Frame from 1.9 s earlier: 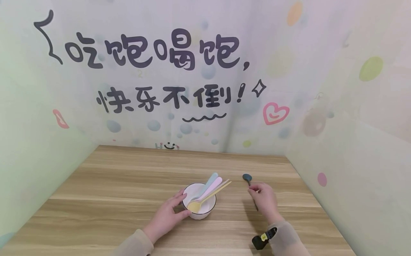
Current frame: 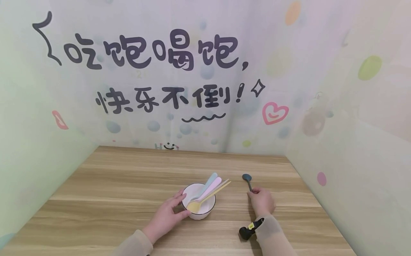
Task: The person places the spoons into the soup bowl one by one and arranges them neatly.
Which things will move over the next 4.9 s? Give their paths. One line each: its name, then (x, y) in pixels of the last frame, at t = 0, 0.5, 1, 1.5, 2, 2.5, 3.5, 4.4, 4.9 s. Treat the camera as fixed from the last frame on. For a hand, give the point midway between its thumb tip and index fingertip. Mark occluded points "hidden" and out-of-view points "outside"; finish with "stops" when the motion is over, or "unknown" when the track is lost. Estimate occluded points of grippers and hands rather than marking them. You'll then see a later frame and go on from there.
dark teal spoon: (250, 188) (253, 187) (256, 189) (257, 189) (253, 188) (253, 188) (253, 188) (253, 182) (252, 177)
right hand: (249, 192) (254, 192) (258, 192) (256, 192) (255, 192) (254, 193) (254, 192) (254, 185) (253, 181)

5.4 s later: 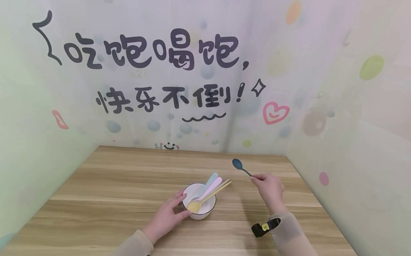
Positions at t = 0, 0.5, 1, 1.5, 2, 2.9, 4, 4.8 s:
dark teal spoon: (249, 174) (239, 174) (231, 180) (226, 183) (221, 187) (214, 196) (209, 199) (208, 201)
right hand: (251, 177) (243, 179) (237, 184) (233, 187) (229, 190) (222, 196) (216, 199) (213, 200)

